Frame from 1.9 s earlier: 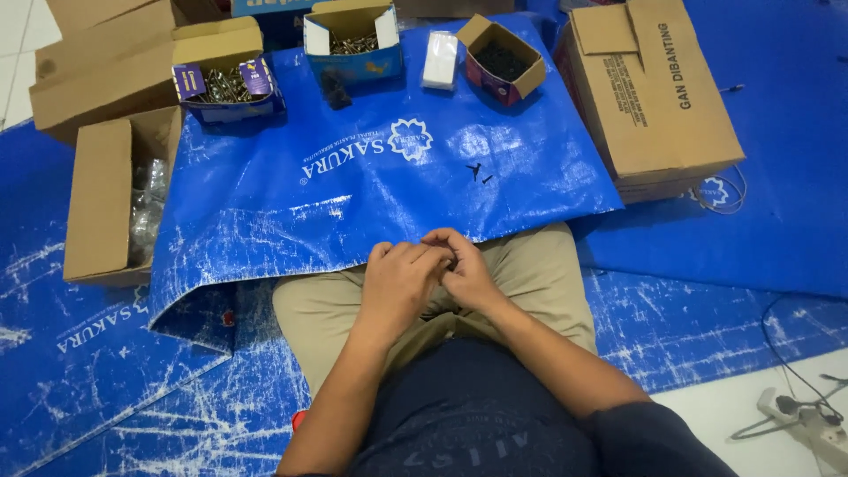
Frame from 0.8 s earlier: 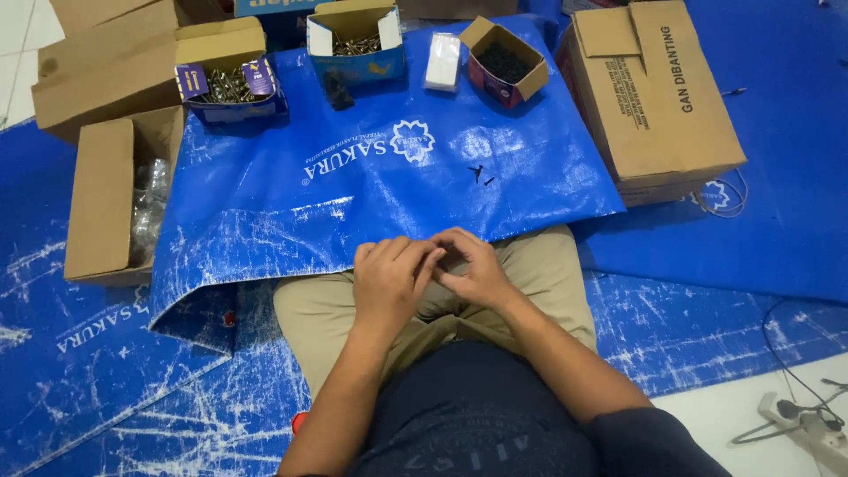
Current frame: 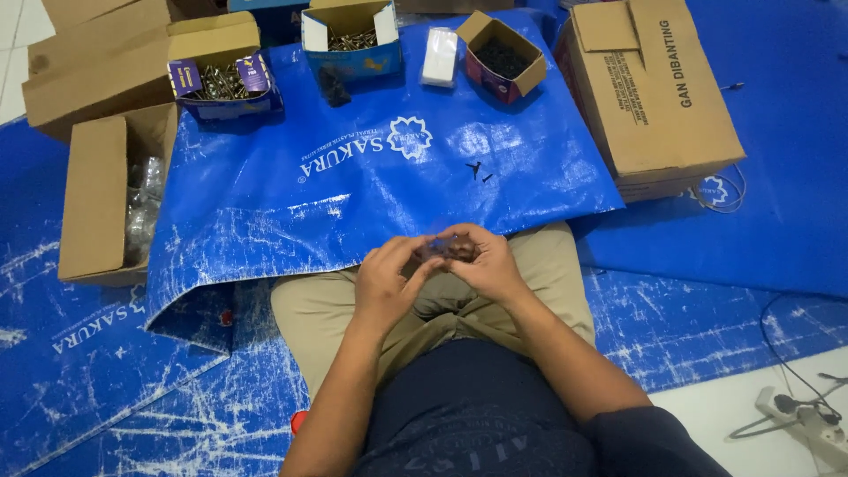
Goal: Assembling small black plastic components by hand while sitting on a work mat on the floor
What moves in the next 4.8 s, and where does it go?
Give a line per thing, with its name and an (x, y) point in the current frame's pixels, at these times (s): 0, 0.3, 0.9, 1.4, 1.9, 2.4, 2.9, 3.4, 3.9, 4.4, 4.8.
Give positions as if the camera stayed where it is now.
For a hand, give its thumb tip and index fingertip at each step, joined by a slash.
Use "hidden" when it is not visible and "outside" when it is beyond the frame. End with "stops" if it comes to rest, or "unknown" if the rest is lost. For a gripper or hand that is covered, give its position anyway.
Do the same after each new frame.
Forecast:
small clear plastic bag of black parts: (444, 249) (436, 249) (433, 257) (427, 264) (424, 260) (420, 265) stops
left hand: (439, 260)/(434, 242) (434, 259)/(433, 240) (432, 256)/(438, 243) (450, 264)/(439, 239) (430, 250)/(436, 247) (434, 273)/(436, 274) (437, 274)/(440, 270) (444, 259)/(437, 259) stops
right hand: (436, 261)/(441, 235) (439, 261)/(437, 239) (443, 257)/(442, 236) (439, 266)/(445, 246) (428, 256)/(424, 224) (437, 267)/(439, 270) (429, 282)/(416, 272) (476, 203)/(458, 174) (484, 193)/(466, 176) (494, 185)/(485, 183) (497, 182)/(488, 170)

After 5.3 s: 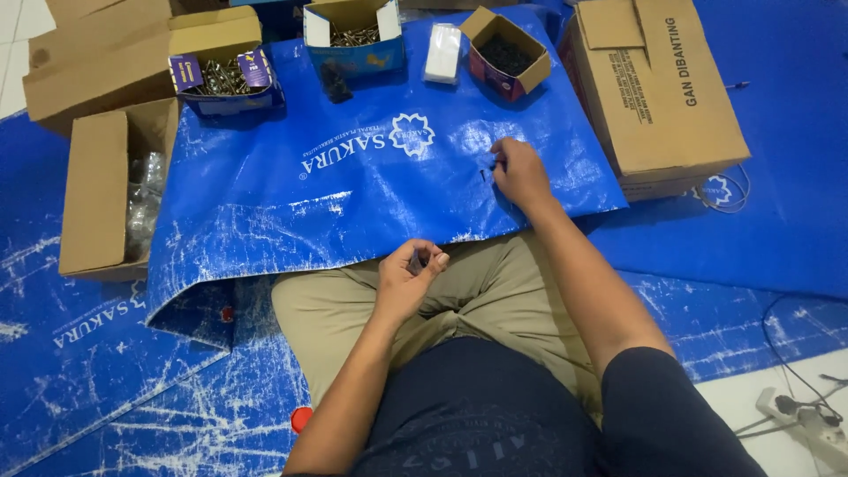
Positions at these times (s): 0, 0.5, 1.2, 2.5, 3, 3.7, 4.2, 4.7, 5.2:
left hand: (444, 256)/(440, 255) (445, 258)/(441, 258) (442, 260)/(445, 262) (431, 259)/(427, 247) (430, 259)/(431, 253) (428, 263)/(428, 254) (430, 261)/(423, 243) (427, 254)/(425, 237) (428, 254)/(414, 232)
right hand: (499, 169)/(494, 153) (442, 227)/(443, 218) (432, 260)/(420, 250) (440, 261)/(432, 246) (437, 262)/(436, 248) (444, 266)/(439, 250) (437, 270)/(435, 249) (438, 263)/(440, 245) (431, 279)/(430, 236)

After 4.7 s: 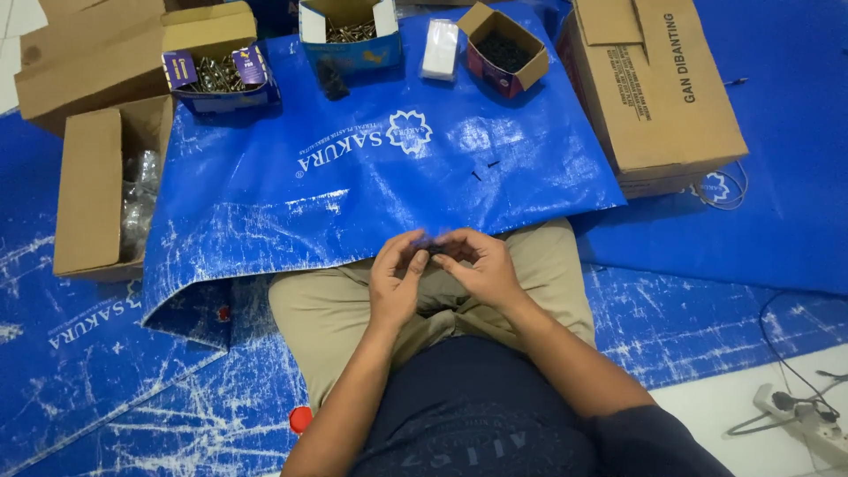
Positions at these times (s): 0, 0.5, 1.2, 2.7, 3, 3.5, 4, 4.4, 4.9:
small clear plastic bag of black parts: (427, 248) (404, 255) (422, 279) hidden hidden (421, 273) stops
left hand: (425, 251)/(422, 234) (426, 251)/(412, 229) (445, 277)/(447, 269) (442, 285)/(447, 274) (440, 279)/(444, 271) (446, 267)/(436, 264) stops
right hand: (436, 260)/(438, 242) (429, 277)/(428, 233) (434, 266)/(439, 273) (429, 289)/(439, 283) (425, 286)/(421, 278) (466, 195)/(455, 176) (485, 171)/(477, 167) (488, 188)/(483, 190) (480, 202)/(477, 197)

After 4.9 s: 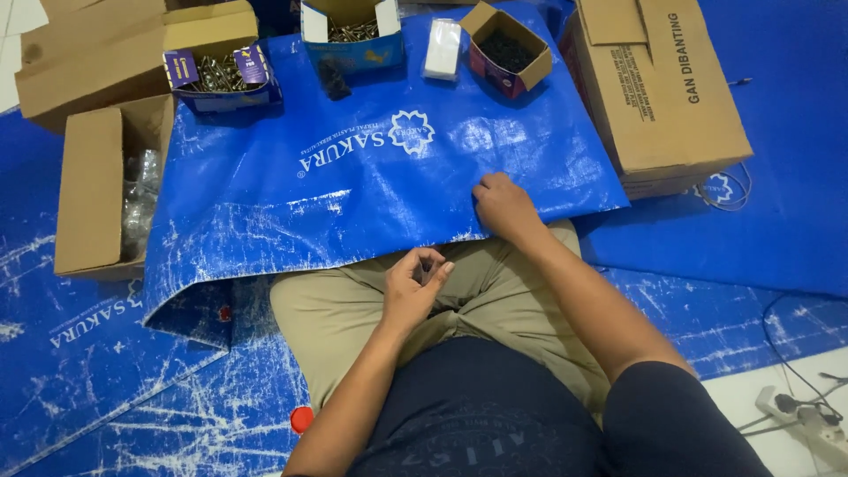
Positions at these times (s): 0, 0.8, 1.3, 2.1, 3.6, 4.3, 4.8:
small clear plastic bag of black parts: (423, 272) (413, 246) (421, 189) (426, 177) (433, 224) stops
left hand: (449, 266)/(440, 262) (442, 241)/(430, 238) (454, 181)/(442, 176) (460, 170)/(448, 173) (429, 229)/(427, 219) (432, 229)/(428, 218) (433, 227)/(426, 201)
right hand: (483, 199)/(479, 194) (492, 201)/(478, 193) (484, 170)/(486, 162) (435, 156)/(446, 153) (437, 238)/(439, 210) (439, 229)/(435, 215) (438, 237)/(443, 221)

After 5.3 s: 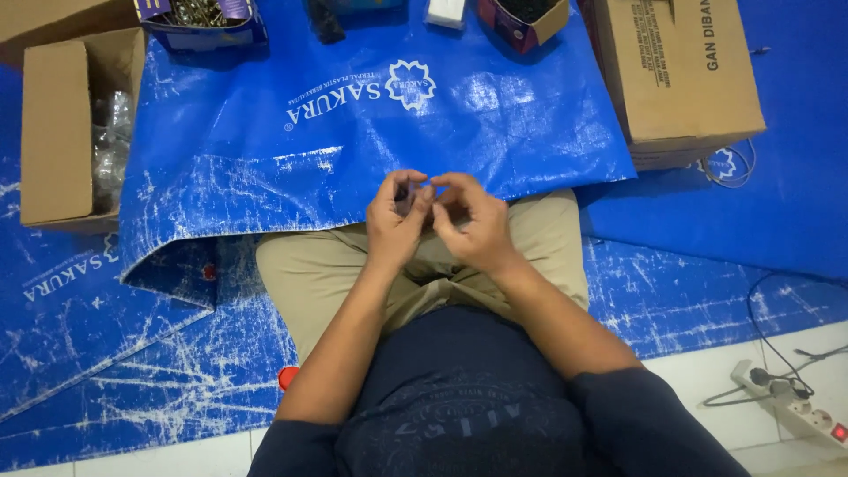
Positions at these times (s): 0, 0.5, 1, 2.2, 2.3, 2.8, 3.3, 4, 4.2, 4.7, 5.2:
left hand: (432, 192)/(424, 182) (437, 208)/(442, 209) (438, 210)/(440, 198) (432, 190)/(424, 180) (430, 188)/(421, 174) (428, 188)/(421, 177) (429, 189)/(424, 179) (429, 190)/(422, 180) (431, 189)/(425, 181) stops
right hand: (438, 207)/(434, 181) (421, 195)/(430, 202) (416, 197)/(429, 199) (528, 30)/(501, 10) (521, 42)/(497, 21) (535, 59)/(505, 31) (536, 65)/(507, 44) (533, 63)/(509, 49) (531, 58)/(513, 47) (532, 58)/(509, 48) (517, 62)/(512, 53)

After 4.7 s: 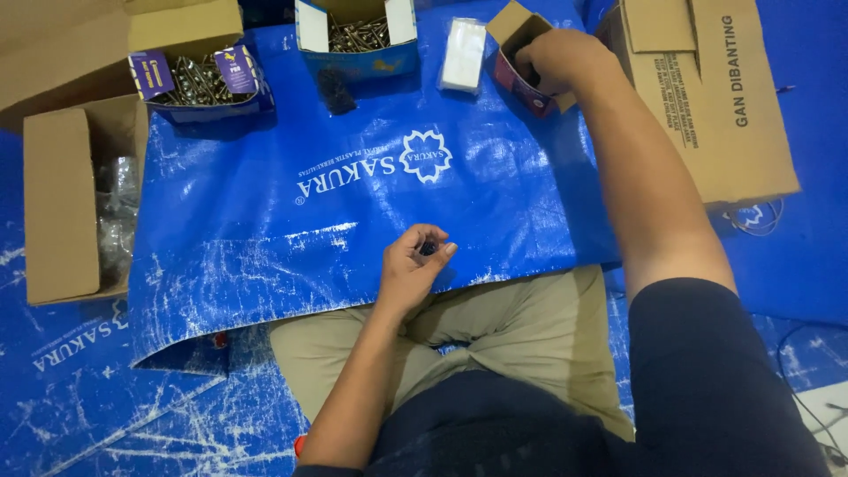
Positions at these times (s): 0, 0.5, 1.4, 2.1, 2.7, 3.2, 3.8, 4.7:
small clear plastic bag of black parts: (427, 248) (427, 249) (453, 255) (445, 254) (391, 256) (368, 262) (408, 256) hidden
handful of small black screws: hidden hidden hidden (547, 52) (363, 180) (336, 205) (334, 222) (334, 222)
left hand: (453, 249)/(445, 238) (452, 251)/(446, 239) (476, 261)/(471, 250) (470, 257)/(465, 247) (417, 252)/(408, 250) (395, 256)/(384, 251) (428, 265)/(366, 217) (421, 300)/(414, 295)
right hand: (556, 86)/(530, 73) (539, 89)/(533, 78) (521, 76)/(522, 82) (525, 66)/(528, 53) (362, 191)/(359, 178) (357, 201)/(344, 191) (403, 241)/(397, 239) (420, 303)/(401, 261)

